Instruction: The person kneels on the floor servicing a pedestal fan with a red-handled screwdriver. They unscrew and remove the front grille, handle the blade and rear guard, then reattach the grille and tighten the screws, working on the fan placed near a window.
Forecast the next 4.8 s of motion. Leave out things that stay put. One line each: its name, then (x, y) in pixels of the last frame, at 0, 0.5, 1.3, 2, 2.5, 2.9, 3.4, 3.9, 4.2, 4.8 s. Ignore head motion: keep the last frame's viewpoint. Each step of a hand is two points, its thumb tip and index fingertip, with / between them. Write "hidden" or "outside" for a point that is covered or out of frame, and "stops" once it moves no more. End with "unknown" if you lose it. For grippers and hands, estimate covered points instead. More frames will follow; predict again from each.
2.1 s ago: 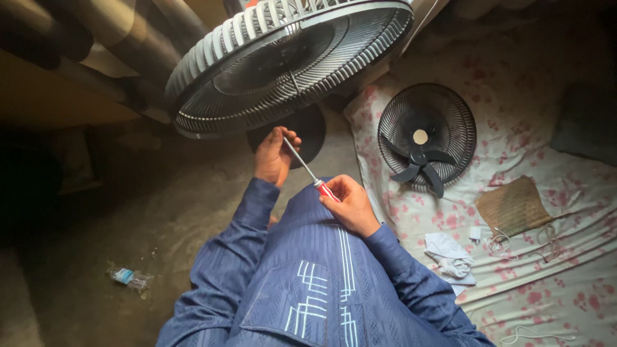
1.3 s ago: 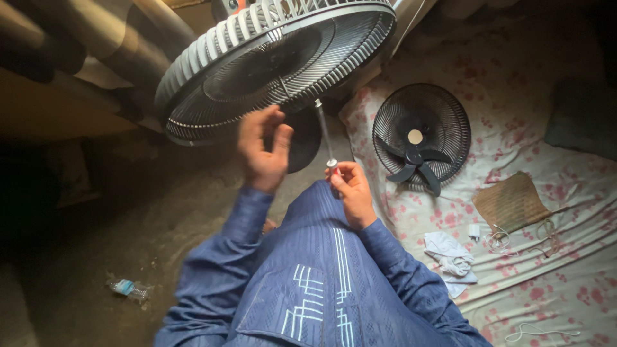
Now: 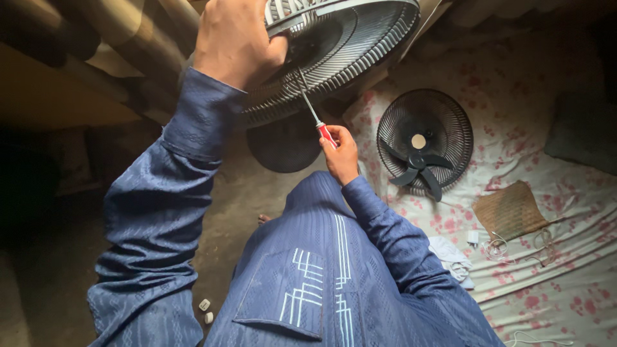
red-handled screwdriver: (317, 120) (318, 116) (315, 110) (314, 102) (317, 94) (316, 93) (314, 89) stops
pedestal fan with rear guard: (297, 52) (298, 49) (292, 45) (281, 40) (281, 37) (279, 39) (279, 35) stops
left hand: (272, 32)/(267, 9) (274, 30)/outside (274, 28)/outside (259, 23)/outside (262, 20)/outside (264, 19)/outside outside outside outside outside
right hand: (322, 138)/(326, 129) (322, 135)/(327, 125) (319, 136)/(330, 123) (325, 127)/(335, 117) (343, 120)/(350, 110) (330, 121)/(345, 105) (338, 111)/(343, 99) (325, 117)/(328, 102) (324, 119)/(329, 97) (322, 122)/(340, 103)

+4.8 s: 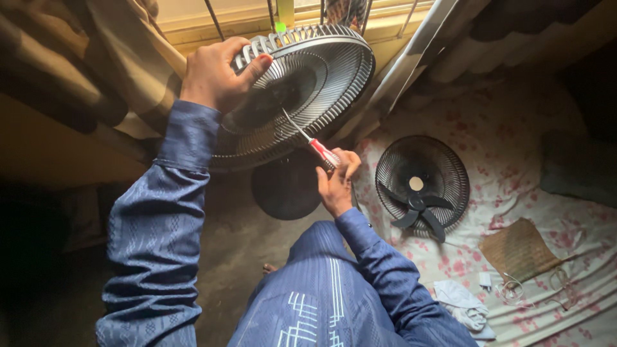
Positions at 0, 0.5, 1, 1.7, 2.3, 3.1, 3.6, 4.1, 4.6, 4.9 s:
left hand: (269, 60)/(251, 50) (269, 56)/(252, 48) (271, 55)/(256, 50) (280, 52)/(262, 40) (282, 52)/(264, 43) (281, 52)/(262, 42) (284, 55)/(262, 41) (278, 55)/(259, 49) (275, 58)/(256, 46) (279, 58)/(260, 42)
right hand: (322, 169)/(337, 152) (328, 160)/(344, 144) (327, 161)/(333, 149) (330, 154)/(331, 143) (340, 152)/(342, 145) (329, 146)/(332, 136) (325, 152)/(338, 136) (324, 155)/(323, 142) (328, 149)/(322, 151) (329, 151)/(330, 149)

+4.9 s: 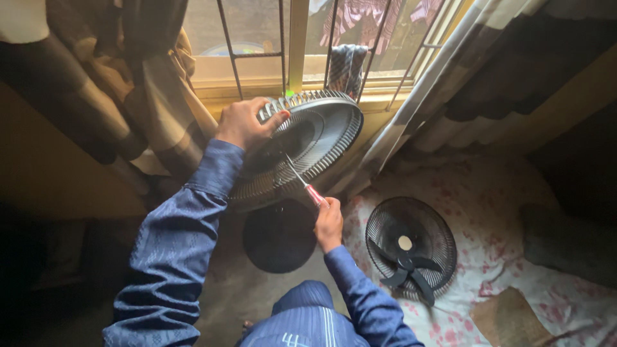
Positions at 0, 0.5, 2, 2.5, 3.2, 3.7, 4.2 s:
red-handled screwdriver: (306, 184) (308, 185) (309, 180) (306, 183) (297, 189) (306, 214) (359, 275)
pedestal fan with rear guard: (284, 146) (285, 145) (285, 145) (283, 145) (277, 142) (276, 148) (285, 165)
left hand: (287, 114)/(272, 102) (288, 113)/(274, 103) (286, 114)/(270, 104) (285, 114)/(272, 104) (283, 118)/(265, 101) (277, 119)/(255, 101) (306, 213)/(305, 207)
right hand: (323, 202)/(323, 201) (326, 205)/(332, 199) (322, 204)/(326, 192) (324, 206)/(324, 203) (323, 204)/(305, 211) (331, 231)/(319, 238) (347, 300)/(347, 286)

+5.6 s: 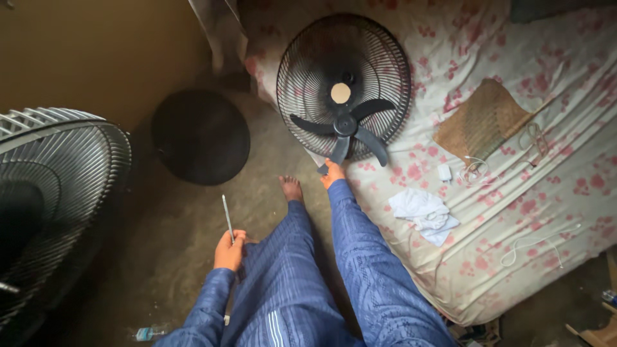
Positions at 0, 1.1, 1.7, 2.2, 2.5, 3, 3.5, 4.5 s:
red-handled screwdriver: (230, 229) (222, 152) (167, 225) (109, 304) outside outside outside outside
black fan blade: (345, 124) (308, 128) (241, 165) (227, 136) (203, 144) (199, 161) (198, 156) (176, 123)
pedestal fan with rear guard: (24, 222) (24, 222) (24, 222) (24, 222) (24, 222) (8, 216) (32, 187) (44, 173)
left hand: (244, 230)/(245, 231) (239, 172)/(247, 163) (207, 261)/(193, 247) (135, 310)/(130, 300) outside outside outside outside
right hand: (325, 149)/(323, 153) (295, 179)/(303, 162) (236, 186)/(244, 142) (217, 183)/(226, 122) (197, 181)/(211, 127) (189, 194)/(206, 153) (193, 191)/(199, 157) (160, 160)/(157, 136)

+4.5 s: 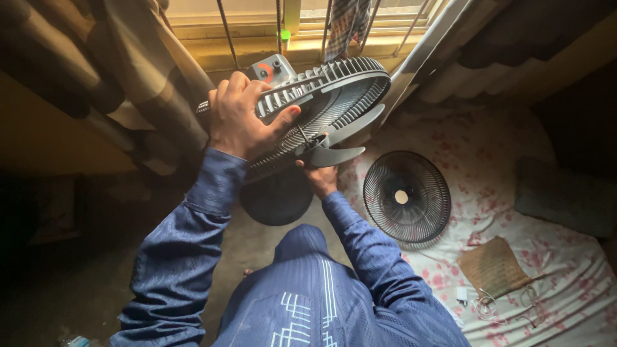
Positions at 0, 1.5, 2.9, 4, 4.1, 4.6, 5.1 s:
red-handled screwdriver: (207, 106) (191, 83) (249, 58) (237, 51) (241, 52) (251, 51) (246, 55)
black fan blade: (314, 150) (291, 116) (297, 119) (294, 119) (296, 117) stops
pedestal fan with rear guard: (291, 118) (277, 108) (284, 104) (282, 105) (283, 103) (288, 105) (290, 105)
left hand: (301, 112)/(268, 92) (248, 109)/(249, 80) (274, 89)/(243, 77) (260, 84)/(238, 65) (261, 85)/(239, 67) (266, 86)/(243, 68) (267, 86)/(244, 68)
right hand: (296, 162)/(305, 149) (287, 138)/(305, 105) (291, 169)/(297, 134) (298, 160)/(292, 130) (299, 154)/(301, 121) (299, 150)/(300, 128) (295, 153)/(295, 132)

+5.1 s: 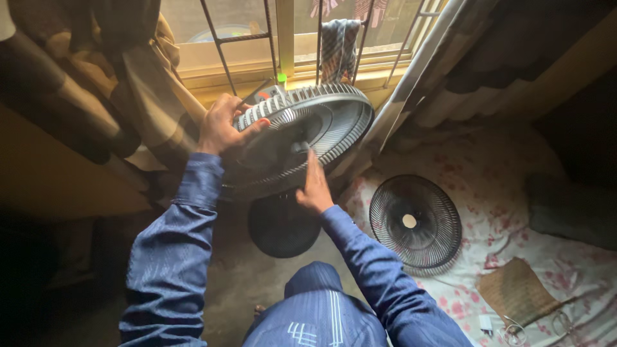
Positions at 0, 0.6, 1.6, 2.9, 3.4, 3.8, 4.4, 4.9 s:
red-handled screwdriver: (247, 97) hidden (251, 94) (254, 94) (267, 97) (249, 98) (253, 93) (257, 95)
left hand: (267, 123)/(246, 108) (266, 122)/(244, 106) (268, 123)/(249, 107) (273, 121)/(254, 106) (281, 127)/(261, 108) (265, 128)/(246, 112) (269, 123)/(249, 105) (274, 125)/(254, 106)
right hand: (299, 184)/(297, 163) (299, 203)/(292, 196) (307, 187)/(307, 173) (288, 197)/(277, 181) (283, 195)/(278, 175) (316, 171)/(310, 151) (314, 173)/(306, 146) (302, 163)/(300, 151)

